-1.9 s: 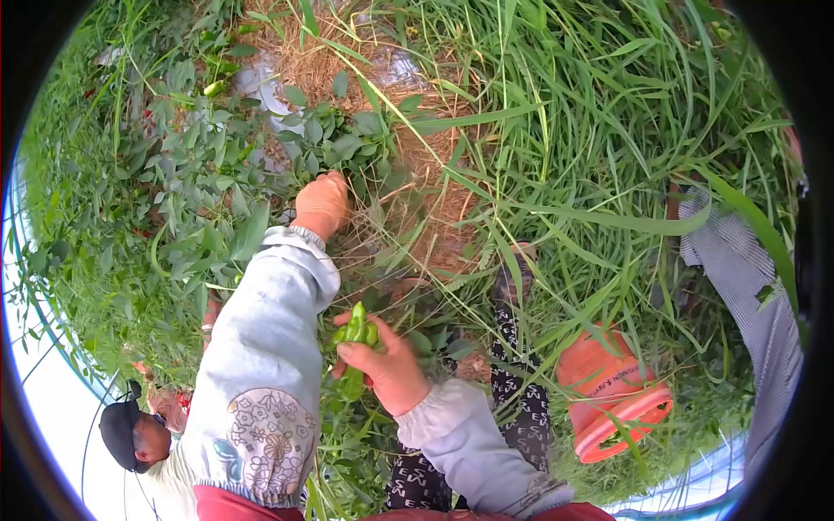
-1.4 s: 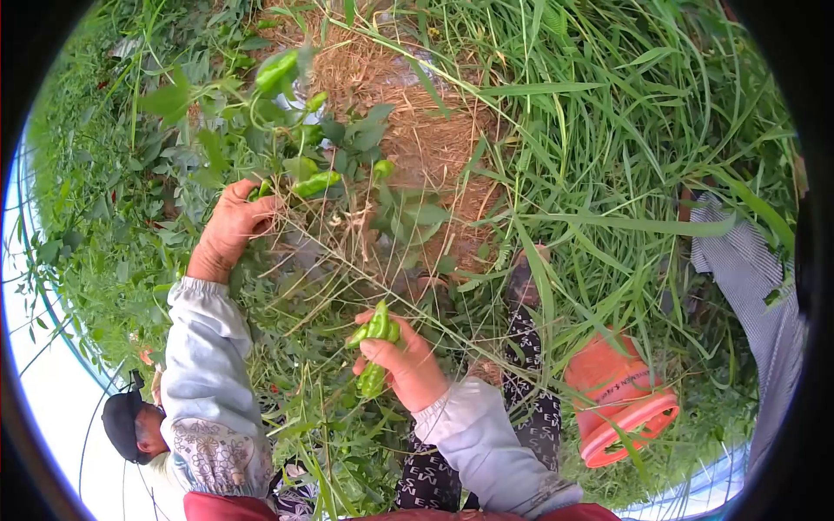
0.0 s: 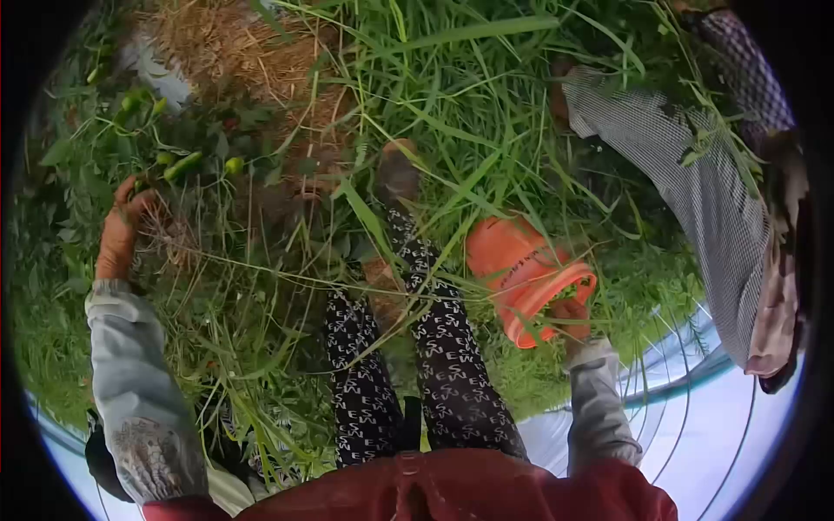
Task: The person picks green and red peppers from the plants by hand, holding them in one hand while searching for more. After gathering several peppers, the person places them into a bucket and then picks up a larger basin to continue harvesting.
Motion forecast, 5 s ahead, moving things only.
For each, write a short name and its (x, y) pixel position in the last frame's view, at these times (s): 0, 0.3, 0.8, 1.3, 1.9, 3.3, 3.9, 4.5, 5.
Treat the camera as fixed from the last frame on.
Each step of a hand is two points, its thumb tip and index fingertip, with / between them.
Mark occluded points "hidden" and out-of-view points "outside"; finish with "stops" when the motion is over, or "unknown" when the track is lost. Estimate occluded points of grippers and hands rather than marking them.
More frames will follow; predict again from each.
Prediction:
handful of mostly green peppers: (182, 165) (182, 165) (197, 167) (228, 183) (258, 227) (252, 167) (339, 162) (327, 198) (334, 204)
green pepper: (139, 184) (134, 186) (136, 184) (172, 192) hidden (188, 233) (181, 225) (170, 211) (289, 196)
left hand: (148, 188)/(155, 177) (145, 195)/(149, 182) (149, 190)/(153, 173) (175, 200)/(176, 174) (171, 199)/(175, 186) (185, 242)/(188, 226) (194, 259)/(201, 242) (164, 199)/(185, 172) (310, 196)/(289, 161)
right hand: (563, 307)/(559, 303) (392, 124)/(375, 121) (158, 190)/(169, 169) (191, 207)/(207, 196) (213, 250)/(218, 240) (209, 201)/(208, 180) (311, 180)/(323, 168) (298, 163)/(277, 166) (327, 165)/(299, 164)

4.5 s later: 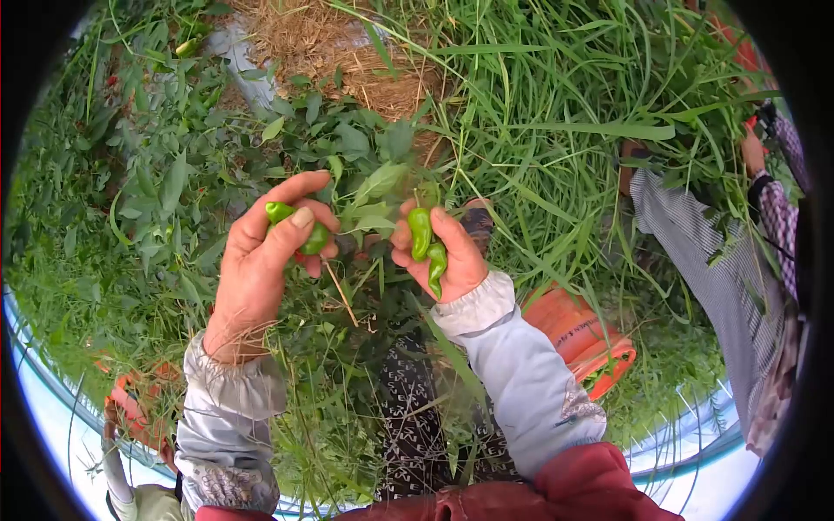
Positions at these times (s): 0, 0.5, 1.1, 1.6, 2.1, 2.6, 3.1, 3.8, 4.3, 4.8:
handful of mostly green peppers: (426, 246) (440, 250) (447, 254) (441, 288) (436, 328) (430, 310) (441, 324) (438, 293) (410, 292) (385, 295)
green pepper: (297, 225) (422, 243) hidden hidden hidden hidden hidden hidden hidden hidden
small red pepper: hidden hidden hidden hidden (432, 205) (432, 205) (430, 206) (421, 217) (412, 259) (388, 261)
left hand: (298, 211)/(321, 188) (442, 247)/(428, 208) (463, 289)/(432, 211) (422, 265)/(416, 254) (375, 230)/(356, 239) (437, 275)/(417, 264) (429, 213)/(422, 205) (412, 239)/(418, 200) (376, 196)/(395, 171) (305, 171)/(312, 161)
right hand: (435, 212)/(408, 208) (458, 220)/(428, 212) (451, 225)/(429, 217) (444, 265)/(422, 263) (437, 317)/(413, 307) (416, 300)/(405, 289) (434, 323)/(417, 315) (447, 276)/(421, 252) (414, 272)/(391, 260) (386, 277)/(364, 263)

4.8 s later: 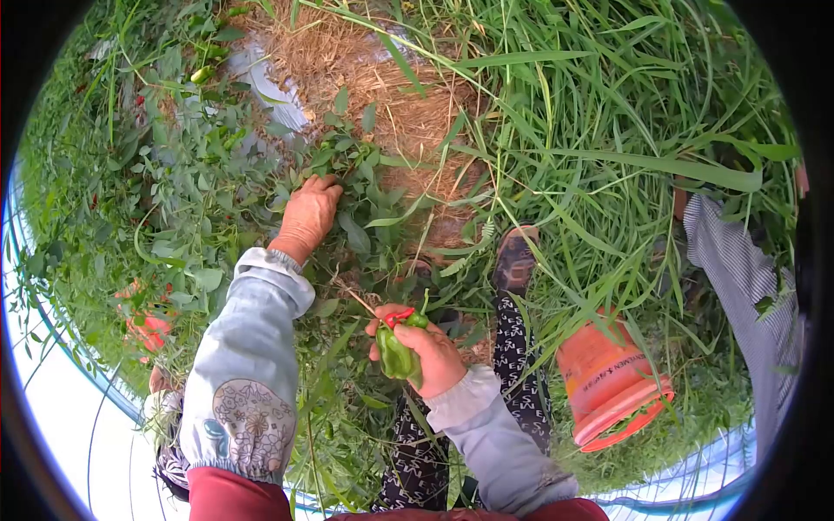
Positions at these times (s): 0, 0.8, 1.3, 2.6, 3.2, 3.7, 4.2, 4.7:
handful of mostly green peppers: (399, 346) (387, 345) (384, 338) (405, 320) (391, 316) (354, 324) (331, 319) (330, 318)
small red pepper: (399, 317) (385, 313) (382, 310) (425, 292) (410, 287) (366, 292) (335, 297) (320, 302)
short green pepper: hidden hidden hidden hidden (309, 274) (311, 320) (288, 333) (282, 360)
left hand: (330, 199)/(337, 188) (310, 186)/(310, 177) (298, 180)/(299, 171) (388, 160)/(375, 149) (313, 287)/(308, 254) (310, 324)/(297, 305) (303, 338)/(287, 327) (283, 365)/(278, 334)
right hand: (400, 329)/(380, 310) (386, 326)/(365, 309) (387, 318)/(367, 301) (402, 300)/(396, 287) (390, 293)/(383, 288) (357, 295)/(336, 291) (328, 306)/(314, 301) (313, 312)/(311, 299)

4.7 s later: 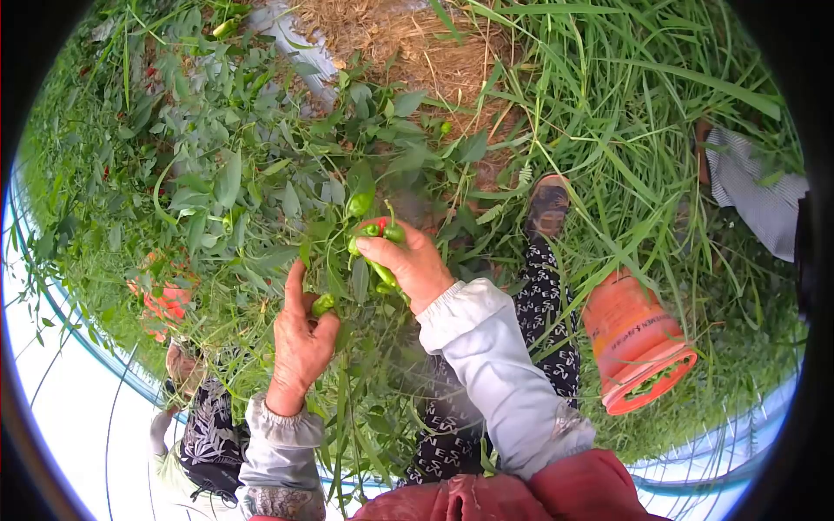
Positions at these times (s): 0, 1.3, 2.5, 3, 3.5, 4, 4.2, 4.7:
handful of mostly green peppers: (378, 253) (377, 243) (357, 292) (423, 237) (416, 212) (398, 200) (398, 194) (484, 215)
small red pepper: (371, 231) (373, 235) (348, 285) hidden hidden hidden hidden hidden
short green pepper: (322, 305) (357, 304) hidden hidden hidden hidden hidden hidden
long curved green pepper: hidden hidden hidden (320, 135) (337, 172) (363, 197) (366, 184) (395, 175)
left hand: (323, 310)/(317, 275) (376, 307)/(369, 282) (354, 132)/(345, 122) (328, 154)/(326, 130) (334, 186)/(331, 165) (346, 200)/(342, 185) (349, 193)/(346, 179) (359, 192)/(366, 161)
right hand: (361, 245)/(356, 233) (353, 256)/(356, 241) (350, 302)/(348, 278) (409, 224)/(411, 213) (421, 180)/(404, 175) (393, 152)/(377, 153) (397, 145)/(377, 150) (512, 180)/(486, 161)

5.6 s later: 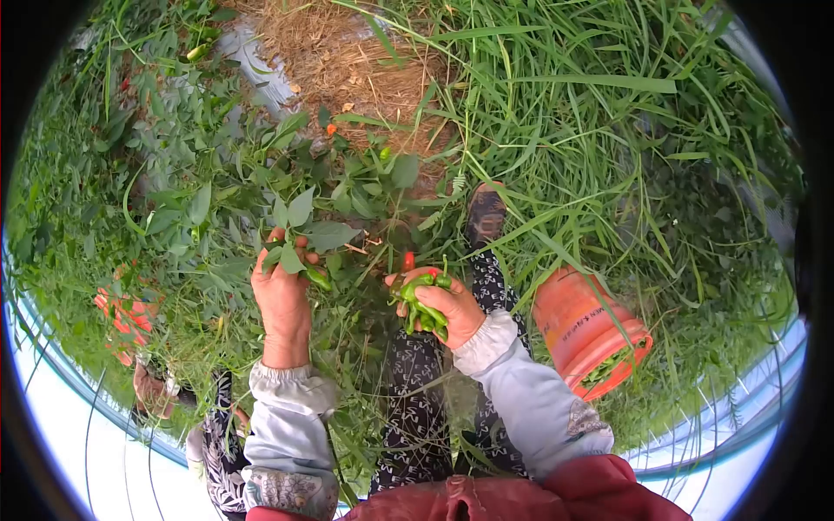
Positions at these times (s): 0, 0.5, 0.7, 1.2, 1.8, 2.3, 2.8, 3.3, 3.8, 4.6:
orange plastic bucket: (590, 332) (590, 332) (590, 332) (590, 332) (590, 332) (590, 344) (577, 341) (574, 342) (577, 337) (587, 160)
handful of mostly green peppers: (425, 301) (487, 326) (528, 352) (570, 371) (637, 404) hidden hidden hidden hidden hidden
long curved green pepper: (314, 275) (444, 349) (492, 363) (576, 382) (631, 390) hidden hidden hidden hidden hidden
left hand: (295, 249)/(282, 223) (452, 301)/(454, 270) (542, 333)/(544, 303) (587, 383)/(592, 367) (649, 369)/(647, 361) (642, 419)/(647, 399) (631, 379)/(643, 360) (617, 347)/(625, 327) (608, 336)/(609, 313) (618, 131)/(604, 85)
right hand: (422, 290)/(408, 279) (493, 309)/(471, 291) (536, 335)/(517, 314) (584, 356)/(574, 334) (649, 399)/(647, 385) (630, 396)/(628, 388) (586, 395)/(588, 393) (588, 387)/(591, 380) (591, 385)/(594, 378) (711, 263)/(721, 230)

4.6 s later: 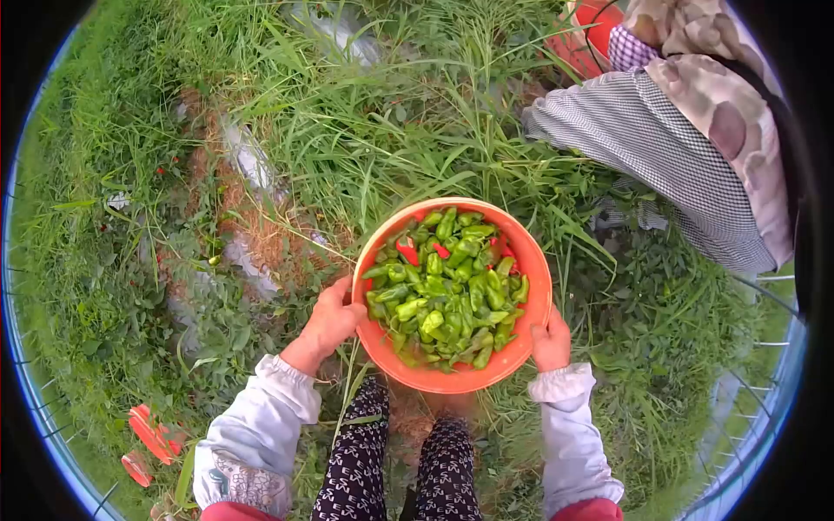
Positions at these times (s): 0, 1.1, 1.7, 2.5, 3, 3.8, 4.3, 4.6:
orange plastic bucket: (451, 294) (404, 214) (405, 212) (404, 219) (372, 207) (305, 144) (305, 145) (297, 158)
left hand: (362, 309)/(369, 284) (301, 216)/(287, 200) (299, 215)/(288, 205) (295, 211)/(288, 208) (264, 199)/(263, 192) (228, 139)/(228, 139) stops
right hand: (536, 326)/(539, 298) (450, 190)/(454, 176) (452, 189)/(457, 179) (454, 197)/(457, 195) (405, 146)/(411, 141) (333, 71)/(342, 75) (334, 74)/(347, 74) (409, 108)/(411, 116)

